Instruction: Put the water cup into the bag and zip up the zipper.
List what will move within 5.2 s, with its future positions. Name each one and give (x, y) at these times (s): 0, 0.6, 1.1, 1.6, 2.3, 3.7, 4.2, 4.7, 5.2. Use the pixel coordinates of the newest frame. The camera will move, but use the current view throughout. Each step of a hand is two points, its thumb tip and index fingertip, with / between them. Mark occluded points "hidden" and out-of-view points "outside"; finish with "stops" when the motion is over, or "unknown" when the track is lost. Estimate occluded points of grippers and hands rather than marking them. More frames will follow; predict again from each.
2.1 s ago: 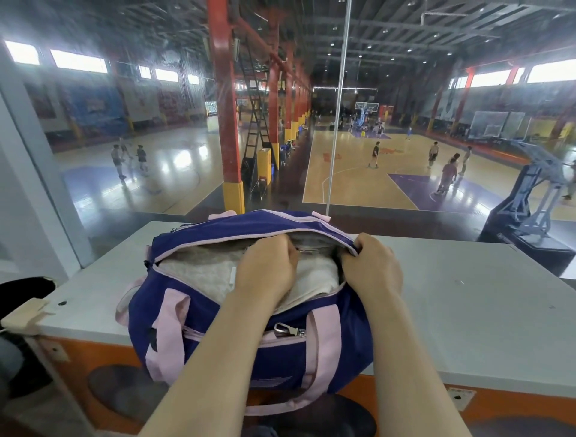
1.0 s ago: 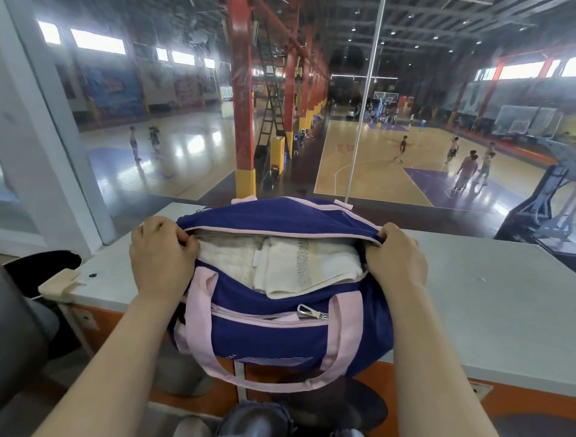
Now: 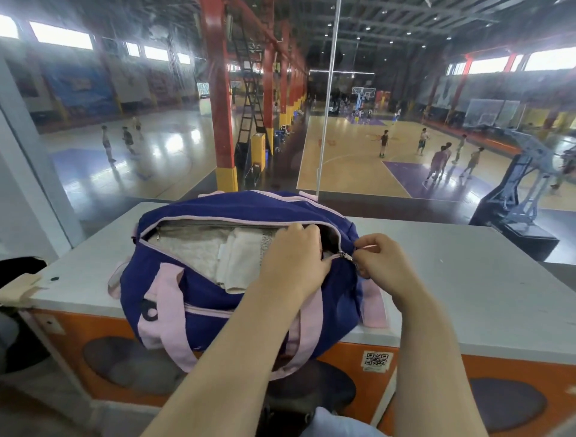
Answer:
left hand: (333, 252)/(319, 241) (335, 266)/(319, 277) (340, 254)/(338, 248) (328, 240)/(328, 241) (318, 224)/(323, 224) (283, 219)/(282, 210) (244, 222)/(240, 214) (168, 229)/(168, 224) (107, 231)/(101, 224)
right hand: (353, 256)/(348, 251) (345, 249)/(346, 262) (356, 237)/(339, 252) (334, 254)/(333, 242) (345, 234)/(342, 237) (357, 242)/(341, 234) (253, 233)/(248, 226) (267, 235)/(262, 234) (268, 236)/(264, 235)

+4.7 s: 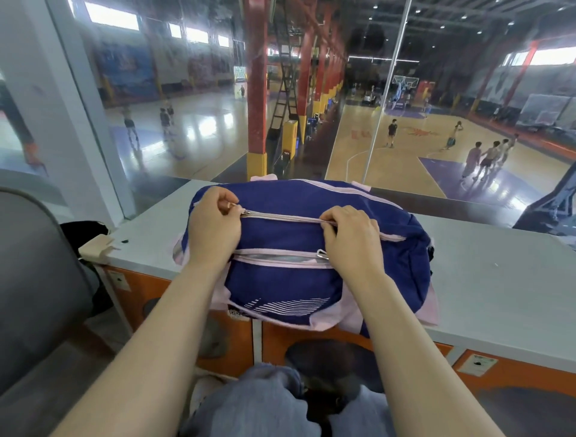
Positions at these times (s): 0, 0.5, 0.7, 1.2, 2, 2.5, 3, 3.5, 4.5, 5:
navy duffel bag with pink straps: (306, 254) (308, 256) (309, 256) (310, 258) (307, 258) (307, 258) (307, 258) (307, 257) (316, 243) (330, 224)
left hand: (235, 205)/(236, 200) (178, 203)/(173, 196) (184, 213)/(182, 209) (248, 211)/(248, 205) (332, 262)/(327, 261) (329, 258)/(323, 253) (314, 260)/(311, 255) (241, 260)/(235, 250) (289, 264)/(283, 230) (305, 245)/(301, 215)
right hand: (327, 219)/(321, 218) (327, 221)/(323, 220) (330, 222)/(325, 221) (354, 231)/(344, 228) (339, 268)/(337, 254) (338, 269)/(336, 254) (339, 269)/(336, 260) (343, 264)/(340, 260) (355, 252)/(356, 231) (363, 237)/(366, 217)

